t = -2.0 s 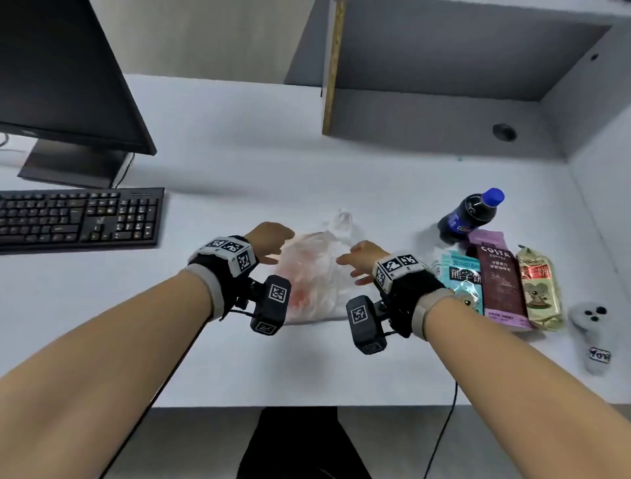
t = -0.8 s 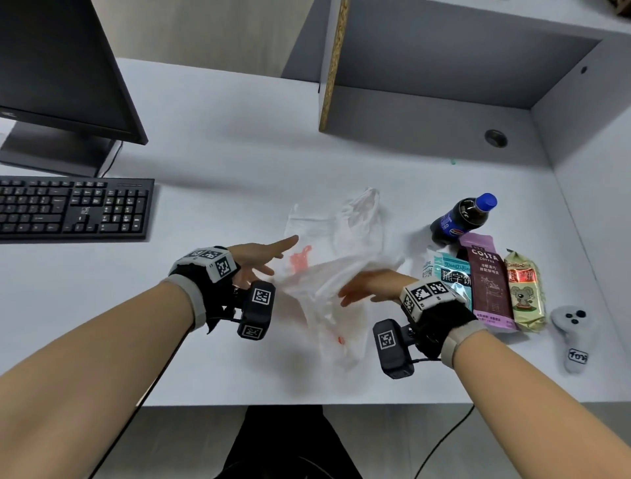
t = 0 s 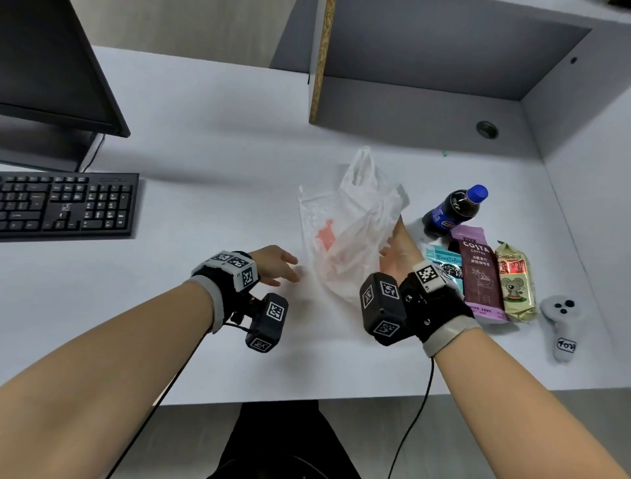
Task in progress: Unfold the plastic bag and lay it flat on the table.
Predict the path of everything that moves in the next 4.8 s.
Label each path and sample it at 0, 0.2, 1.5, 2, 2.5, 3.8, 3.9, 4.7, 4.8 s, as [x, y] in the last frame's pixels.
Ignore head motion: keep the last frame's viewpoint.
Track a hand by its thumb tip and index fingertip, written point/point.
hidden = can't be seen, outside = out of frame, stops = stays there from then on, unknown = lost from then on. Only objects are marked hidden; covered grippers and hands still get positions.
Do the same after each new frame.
white plastic bag with orange print: [352, 229] [351, 226] [304, 267] [291, 212] [296, 157] [314, 220] [313, 224] [308, 234] [312, 242]
left hand: [297, 280]/[296, 262] [294, 239]/[295, 244] [247, 227]/[242, 224] [243, 163]/[249, 152] [254, 57]/[247, 68] [254, 167]/[226, 135] [267, 162]/[223, 120] [263, 256]/[273, 213] [261, 258]/[273, 210]
right hand: [389, 212]/[374, 229] [369, 198]/[349, 212] [337, 247]/[339, 246] [324, 152]/[336, 152] [331, 112]/[327, 112] [368, 243]/[365, 190] [363, 248]/[354, 200] [350, 254]/[344, 215] [352, 267]/[351, 224]

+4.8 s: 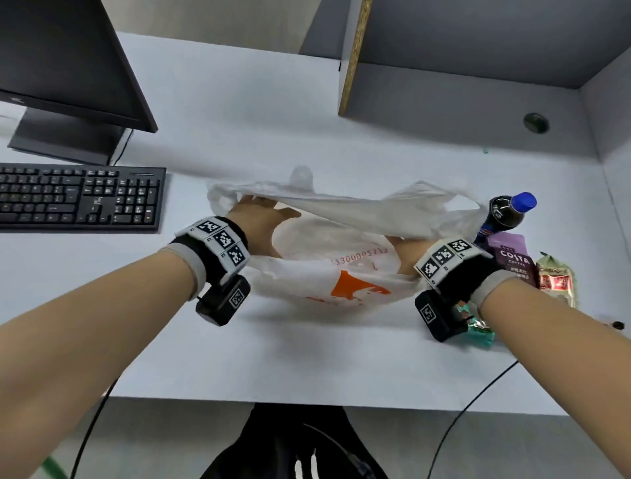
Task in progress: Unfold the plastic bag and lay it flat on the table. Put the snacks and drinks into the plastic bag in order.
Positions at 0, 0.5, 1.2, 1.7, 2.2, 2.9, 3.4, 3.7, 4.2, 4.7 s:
white plastic bag with orange print: [337, 247] [333, 250] [338, 244] [343, 260] [343, 258] [351, 239] [357, 254] [358, 256] [353, 242] [350, 235]
teal biscuit packet: [477, 328] [477, 328] [477, 328] [477, 328] [477, 328] [477, 328] [467, 283] [503, 265] [339, 278] [308, 259]
left hand: [285, 263]/[298, 212] [298, 261]/[312, 240] [321, 243]/[323, 229] [323, 251]/[323, 224] [326, 238]/[321, 234] [444, 273]/[417, 263] [363, 268]/[345, 261] [278, 218]/[265, 170] [265, 238]/[266, 228] [265, 234]/[260, 234]
right hand: [378, 276]/[379, 229] [356, 268]/[343, 237] [338, 267]/[328, 240] [357, 273]/[352, 256] [363, 246]/[358, 241] [494, 298]/[504, 304] [439, 301]/[463, 259] [500, 254]/[524, 238] [324, 264]/[332, 269] [296, 277]/[331, 251]

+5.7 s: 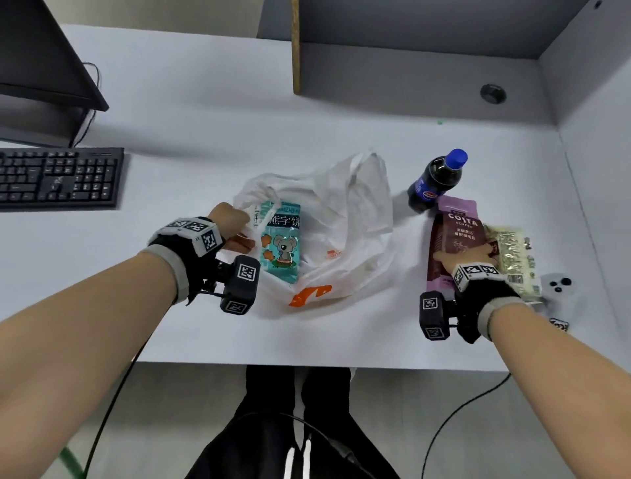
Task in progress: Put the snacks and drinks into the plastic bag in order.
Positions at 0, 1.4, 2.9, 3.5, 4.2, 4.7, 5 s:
white plastic bag with orange print: [325, 235] [278, 215] [336, 225] [319, 194] [316, 205] [315, 204] [308, 202]
maroon Costa coffee pouch: [456, 240] [295, 214] [343, 209] stops
yellow-green biscuit packet: [515, 262] [515, 262] [443, 236] [280, 211] [281, 195] stops
Pepsi bottle with blue cap: [436, 181] [436, 181] [436, 181] [436, 181] [432, 179] [448, 157] [365, 123]
left hand: [245, 223]/[249, 227] [215, 185]/[215, 187] [265, 193]/[271, 195] [247, 162]/[245, 171] [235, 168]/[232, 172] [242, 145]/[236, 164] [214, 126]/[226, 158]
right hand: [427, 256]/[474, 250] [293, 199]/[296, 209] [447, 222]/[451, 221] [278, 176]/[301, 198] [440, 149]/[449, 159] [454, 134]/[468, 129] [392, 85]/[403, 75]

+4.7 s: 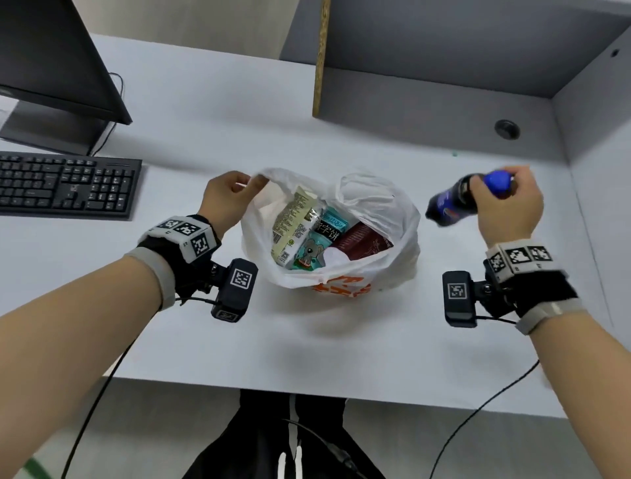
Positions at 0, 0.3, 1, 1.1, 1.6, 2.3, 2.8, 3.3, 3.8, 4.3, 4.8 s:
white plastic bag with orange print: [332, 235] [325, 235] [289, 213] [286, 212] [312, 223] [332, 235] [336, 239] [348, 233] [349, 230] [369, 227] [350, 225]
teal biscuit packet: [320, 239] [320, 239] [320, 239] [320, 239] [320, 239] [320, 239] [320, 239] [320, 239] [320, 239] [355, 235] [334, 226]
maroon Costa coffee pouch: [359, 244] [359, 244] [359, 244] [359, 244] [364, 215] [378, 228] [364, 227] [368, 216] [375, 229] [373, 201] [373, 201]
yellow-green biscuit packet: [295, 226] [295, 226] [295, 226] [295, 226] [295, 226] hidden hidden hidden hidden hidden [308, 219]
Pepsi bottle with blue cap: [466, 198] [394, 167] [273, 191] [272, 201] [282, 197] stops
left hand: [264, 173]/[256, 190] [239, 154]/[248, 186] [232, 150]/[236, 179] [230, 154]/[231, 184] [236, 154]/[230, 172] [246, 174]/[276, 183] [333, 197]/[350, 177] [351, 239]/[369, 230] [343, 268]/[397, 236] [358, 240]/[365, 230] [305, 240]/[316, 228]
right hand: [475, 177]/[490, 174] [423, 136]/[436, 128] [252, 194]/[262, 192] [255, 203]/[264, 196] [358, 247]/[364, 251] [374, 235]/[379, 240] [359, 243]/[376, 228] [403, 240]/[410, 271] [415, 267]/[410, 270] [454, 215]/[475, 230] [318, 234]/[348, 240]

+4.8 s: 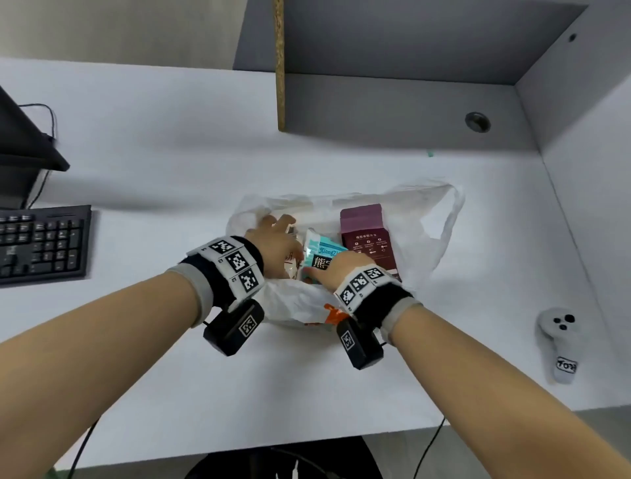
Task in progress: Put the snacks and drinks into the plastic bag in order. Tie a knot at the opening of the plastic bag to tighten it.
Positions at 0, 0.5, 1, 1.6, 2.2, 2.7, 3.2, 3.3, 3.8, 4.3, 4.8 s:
white plastic bag with orange print: [340, 257] [331, 251] [331, 251] [332, 248] [324, 246] [300, 242] [314, 247] [315, 246] [314, 255] [304, 263] [314, 255]
teal biscuit packet: [321, 254] [304, 252] [285, 248] stops
yellow-green biscuit packet: [294, 259] [283, 263] [276, 252] [274, 245] [273, 235] [273, 235] [273, 235] [273, 235] hidden hidden hidden
Pepsi bottle with blue cap: [260, 228] [260, 228] [260, 228] [260, 238] [252, 244] [253, 278] hidden hidden hidden hidden hidden
left hand: [293, 277]/[302, 259] [291, 289]/[302, 248] [274, 280]/[270, 249] [246, 221]/[252, 211] [219, 224]/[216, 232] [192, 176]/[204, 181] [213, 179]/[232, 148] [217, 176]/[237, 153] [254, 128]/[272, 145] [315, 115]/[308, 119] [289, 142]/[277, 179]
right hand: [306, 267]/[337, 266] [312, 276]/[336, 231] [271, 272]/[300, 257] [266, 248]/[269, 232] [263, 259]/[274, 253] [272, 229]/[276, 238] [404, 181]/[406, 198] [400, 167]/[404, 181] [382, 153]/[385, 146] [307, 124]/[302, 148] [362, 101]/[351, 91]

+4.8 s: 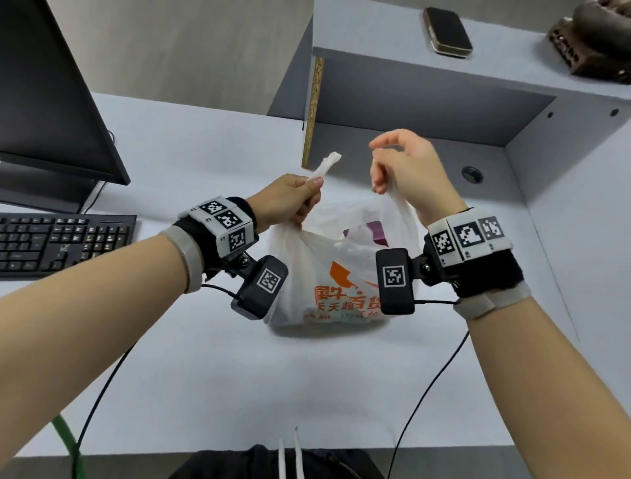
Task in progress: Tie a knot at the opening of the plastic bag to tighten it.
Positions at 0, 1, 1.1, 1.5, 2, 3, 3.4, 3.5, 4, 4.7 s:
white plastic bag with orange print: [335, 267] [320, 276] [320, 276] [310, 281] [306, 273] [320, 271] [311, 281] [312, 282] [307, 282] [301, 280]
left hand: [323, 178]/[312, 204] [327, 171]/[336, 210] [318, 176]/[330, 207] [322, 195]/[315, 214] [297, 197]/[308, 199] [257, 232]/[255, 248] [251, 222]/[256, 237] [251, 217]/[259, 229] [259, 225]/[259, 235] [247, 229]/[245, 248]
right hand: [381, 154]/[375, 147] [338, 194]/[341, 192] [342, 191]/[343, 192] [315, 219]/[318, 217] [321, 174]/[313, 205] [378, 237]/[375, 249] [369, 269]/[371, 283] [378, 256]/[374, 271] [380, 248]/[374, 258] [348, 243]/[358, 260]

